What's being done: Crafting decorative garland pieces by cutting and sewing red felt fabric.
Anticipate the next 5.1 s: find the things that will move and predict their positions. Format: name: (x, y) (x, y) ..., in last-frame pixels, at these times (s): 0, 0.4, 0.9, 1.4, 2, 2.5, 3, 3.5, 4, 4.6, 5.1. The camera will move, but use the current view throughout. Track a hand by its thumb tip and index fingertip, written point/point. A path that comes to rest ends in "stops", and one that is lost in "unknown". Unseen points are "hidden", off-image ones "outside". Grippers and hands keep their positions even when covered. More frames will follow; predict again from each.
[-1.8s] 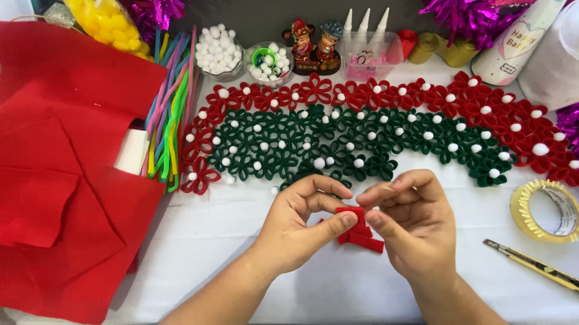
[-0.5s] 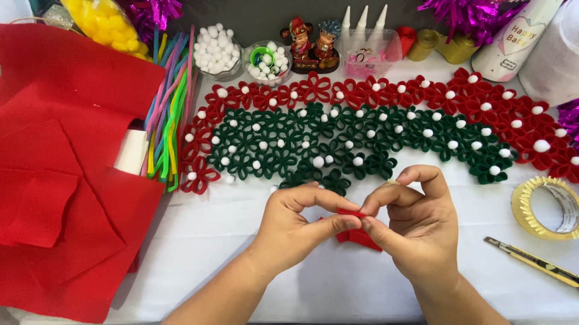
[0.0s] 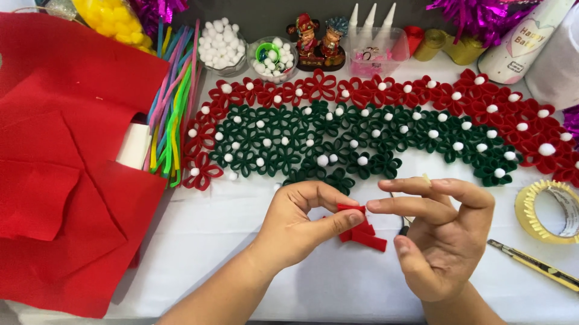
red felt strip: (351, 209) (342, 200) (338, 197) (336, 198) (346, 207) (349, 208) (351, 210) (352, 210) (353, 208) (365, 216) (358, 230)
left hand: (355, 222)/(353, 211) (341, 212)/(324, 206) (341, 207)/(326, 189) (339, 208)/(329, 183) (350, 216)/(335, 190) (351, 219)/(328, 200) (354, 221)/(328, 206) (356, 221)/(342, 198) (357, 218)/(358, 197) (367, 230)/(363, 233) (356, 243)/(359, 233)
right hand: (398, 238)/(440, 190) (398, 263)/(459, 192) (369, 271)/(436, 219) (372, 273)/(440, 232) (363, 273)/(431, 233) (376, 223)/(372, 218) (373, 218)/(367, 215) (374, 217)/(375, 203) (370, 224)/(374, 210) (377, 230)/(374, 223) (361, 246)/(370, 211)

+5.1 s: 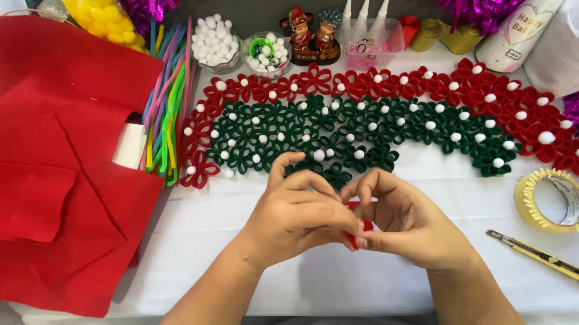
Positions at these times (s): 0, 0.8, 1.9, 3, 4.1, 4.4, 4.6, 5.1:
red felt strip: (354, 226) (347, 202) (358, 207) (367, 209) (357, 201) (348, 194) stops
left hand: (353, 239)/(355, 229) (348, 222)/(332, 146) (354, 220)/(354, 202) (360, 231)/(361, 211) (357, 217)/(347, 173) (346, 205)/(339, 171) (349, 203)/(341, 177) (351, 204)/(342, 183)
right hand: (357, 242)/(367, 207) (359, 209)/(360, 206) (377, 214)/(384, 198) (374, 218)/(403, 177) (375, 215)/(410, 183) (465, 188)/(501, 170) outside outside

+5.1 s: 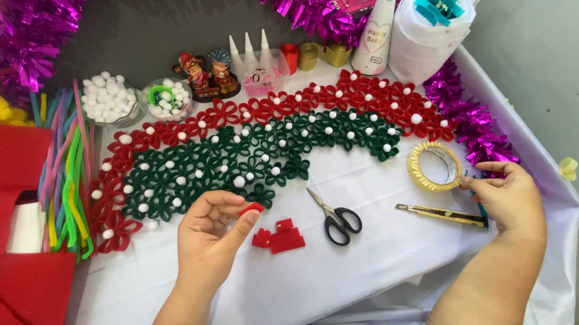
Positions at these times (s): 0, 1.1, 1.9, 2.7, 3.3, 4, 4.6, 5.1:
red felt strip: (252, 209) (251, 214) (240, 217) (240, 218) (242, 218) (250, 225) (238, 213) (245, 220)
left hand: (255, 219)/(241, 202) (251, 222)/(243, 200) (237, 224)/(229, 204) (239, 226)/(229, 208) (241, 226)/(229, 204) (249, 233)/(236, 199) (235, 221)/(224, 198) (244, 229)/(233, 202)
right hand: (466, 183)/(480, 168) (326, 216)/(326, 163) (268, 237)/(297, 208) (260, 234)/(285, 213) (278, 228)/(306, 210) (253, 253)/(273, 220) (267, 252)/(296, 225) (262, 227)/(273, 178)

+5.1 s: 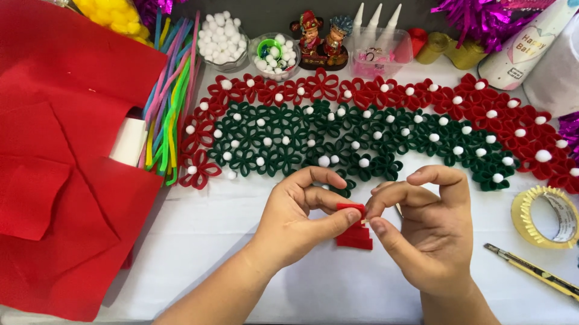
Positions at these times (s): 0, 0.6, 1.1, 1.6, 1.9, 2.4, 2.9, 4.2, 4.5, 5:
red felt strip: (351, 209) (352, 210) (348, 204) (349, 203) (351, 205) (351, 205) (351, 204) hidden (361, 219) (332, 208)
left hand: (350, 218)/(342, 185) (352, 218)/(343, 187) (350, 214)/(334, 187) (350, 213)/(336, 185) (351, 216)/(340, 186) (352, 216)/(339, 187) (353, 217)/(353, 185) (361, 228)/(357, 226) (349, 237)/(354, 236) (332, 220)/(333, 199)
right hand: (374, 225)/(414, 179) (379, 216)/(419, 175) (371, 216)/(395, 174) (380, 215)/(425, 172) (374, 219)/(425, 177) (368, 218)/(423, 174) (370, 217)/(423, 175) (363, 231)/(370, 221) (366, 236)/(373, 223) (378, 223)/(378, 196)

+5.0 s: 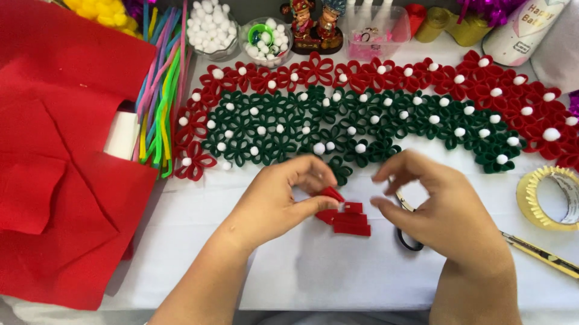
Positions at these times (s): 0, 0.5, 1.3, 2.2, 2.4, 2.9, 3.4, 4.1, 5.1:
red felt strip: (331, 195) (326, 211) stops
red felt strip: (350, 219) (350, 219) (355, 219) (361, 206) (360, 198) (352, 191) (345, 182) (348, 185) (336, 193)
left hand: (331, 207)/(332, 186) (323, 203)/(329, 189) (338, 223)/(351, 207) (357, 214)/(358, 183) (353, 212)/(356, 186) (348, 201)/(349, 187) (343, 193)/(344, 183) (347, 196)/(348, 186) (342, 204)/(351, 195)
right hand: (380, 210)/(379, 183) (366, 231)/(371, 228) (381, 222)/(371, 219) (367, 206)/(364, 194) (367, 206)/(372, 186) (369, 216)/(386, 183) (354, 213)/(374, 180) (361, 196)/(364, 190) (351, 207)/(353, 184)

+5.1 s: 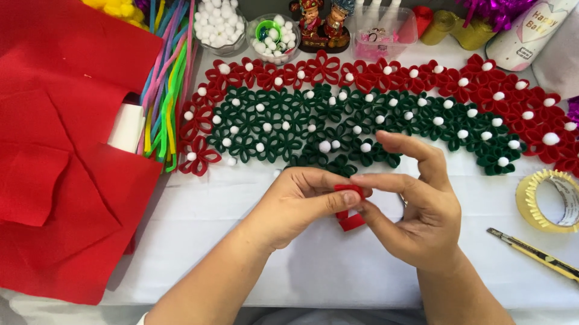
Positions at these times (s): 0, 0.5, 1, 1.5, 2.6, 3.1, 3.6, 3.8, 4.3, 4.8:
red felt strip: (348, 190) (347, 192) (342, 187) (341, 181) (344, 172) (340, 169) (343, 182) (345, 189) stops
left hand: (347, 202)/(356, 193) (348, 204)/(356, 193) (342, 196)/(350, 184) (341, 191)/(349, 185) (342, 181)/(349, 172) (339, 180)/(348, 164) (343, 191)/(350, 182) (345, 200)/(349, 190) (348, 204)/(352, 195) (350, 204)/(353, 191)
right hand: (356, 205)/(359, 182) (370, 231)/(361, 192) (353, 251)/(353, 169) (352, 234)/(356, 200) outside (472, 198)/(518, 159) (370, 194)/(396, 157) (369, 202)/(390, 164) (367, 199)/(385, 164) (370, 197)/(403, 162)

